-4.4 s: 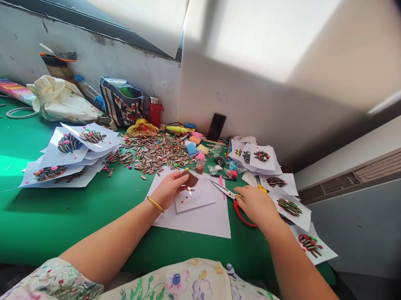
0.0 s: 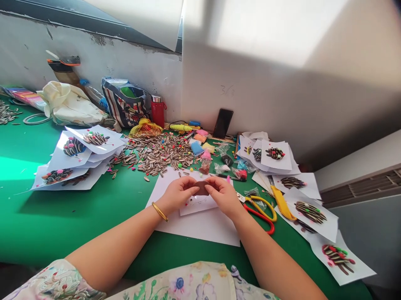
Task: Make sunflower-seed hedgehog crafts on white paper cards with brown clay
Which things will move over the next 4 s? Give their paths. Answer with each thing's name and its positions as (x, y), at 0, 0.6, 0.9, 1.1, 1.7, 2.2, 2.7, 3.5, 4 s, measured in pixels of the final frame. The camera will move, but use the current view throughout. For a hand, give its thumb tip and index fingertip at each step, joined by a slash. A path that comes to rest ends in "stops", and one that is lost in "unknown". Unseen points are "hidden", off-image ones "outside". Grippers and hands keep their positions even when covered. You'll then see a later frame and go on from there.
left hand: (199, 188)/(198, 187) (195, 193)/(197, 191) (194, 193)/(197, 192) (193, 193)/(197, 191) (204, 200)/(209, 204) (202, 200)/(207, 202) (204, 200)/(209, 200) (197, 198)/(207, 187) (199, 199)/(207, 195)
right hand: (206, 186)/(203, 182) (205, 190)/(202, 188) (205, 189)/(200, 188) (205, 190)/(199, 188) (209, 187)/(201, 184) (209, 197)/(203, 184) (211, 190)/(205, 183) (209, 213)/(207, 197) (205, 210)/(206, 192)

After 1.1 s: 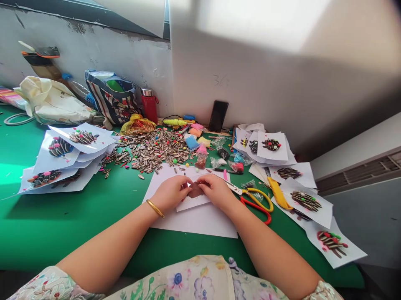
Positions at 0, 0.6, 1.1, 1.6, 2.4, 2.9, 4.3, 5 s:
left hand: (189, 189)/(193, 187) (200, 196)/(205, 199) (198, 195)/(204, 197) (199, 195)/(206, 195) (193, 193)/(203, 182) (195, 195)/(203, 190) (190, 189)/(197, 183) (186, 184)/(194, 176)
right hand: (201, 185)/(195, 183) (205, 182)/(197, 179) (206, 192)/(199, 179) (207, 184)/(201, 178) (206, 208)/(203, 192) (202, 205)/(202, 187) (209, 194)/(199, 184) (205, 188)/(195, 183)

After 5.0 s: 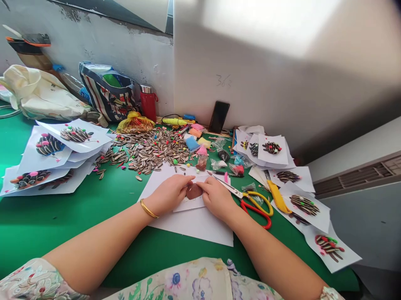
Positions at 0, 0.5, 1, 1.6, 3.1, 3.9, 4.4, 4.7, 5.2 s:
left hand: (186, 187)/(195, 178) (184, 182)/(192, 177) (182, 191)/(190, 191) (182, 191)/(192, 189) (178, 196)/(191, 195) (178, 195)/(189, 189) (179, 193)/(190, 190) (186, 193)/(192, 187) (187, 191)/(193, 185)

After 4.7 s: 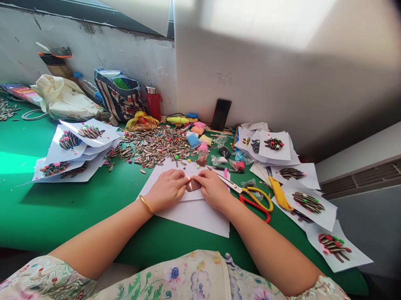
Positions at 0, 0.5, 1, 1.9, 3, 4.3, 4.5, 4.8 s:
left hand: (185, 185)/(191, 180) (186, 184)/(192, 179) (177, 185)/(188, 184) (178, 185)/(188, 185) (175, 185)/(189, 183) (182, 189)/(193, 188) (182, 188)/(194, 188) (186, 192)/(197, 191)
right hand: (203, 185)/(191, 178) (204, 185)/(192, 179) (198, 192)/(186, 188) (195, 192)/(187, 192) (201, 187)/(191, 185) (193, 187)/(196, 172) (197, 184)/(197, 170) (198, 186)/(197, 172)

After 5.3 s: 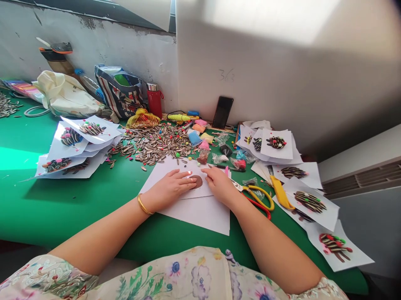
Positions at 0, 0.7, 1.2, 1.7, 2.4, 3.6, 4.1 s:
small white paper card: (198, 190) (198, 190) (198, 190) (198, 190) (198, 190) (191, 183) (186, 184)
left hand: (185, 188)/(198, 187) (190, 194)/(201, 185) (185, 200)/(191, 171) (185, 200)/(190, 171) (185, 196)/(191, 170) (189, 161)/(187, 164) (188, 168)/(188, 168)
right hand: (208, 177)/(200, 171) (208, 187)/(197, 177) (207, 188)/(195, 177) (202, 186)/(190, 180) (208, 178)/(203, 171) (203, 184)/(199, 176) (203, 180)/(195, 173)

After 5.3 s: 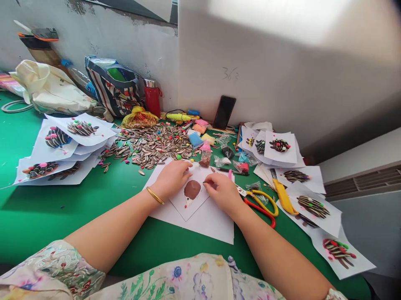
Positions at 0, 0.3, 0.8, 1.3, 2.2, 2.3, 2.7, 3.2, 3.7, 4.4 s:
left hand: (190, 173)/(192, 167) (191, 175)/(196, 167) (182, 171)/(185, 166) (188, 180)/(196, 185) (188, 181)/(195, 186) (188, 181)/(195, 186) (188, 181)/(196, 185) (188, 180)/(195, 185) (193, 185)/(196, 190) (184, 174)/(194, 175)
right hand: (207, 184)/(205, 185) (205, 185)/(203, 186) (204, 183)/(202, 183) (200, 184)/(201, 184) (203, 184)/(198, 184) (203, 185)/(198, 185) (206, 189)/(198, 182) (208, 191)/(197, 186) (208, 192)/(198, 187) (209, 191)/(197, 182)

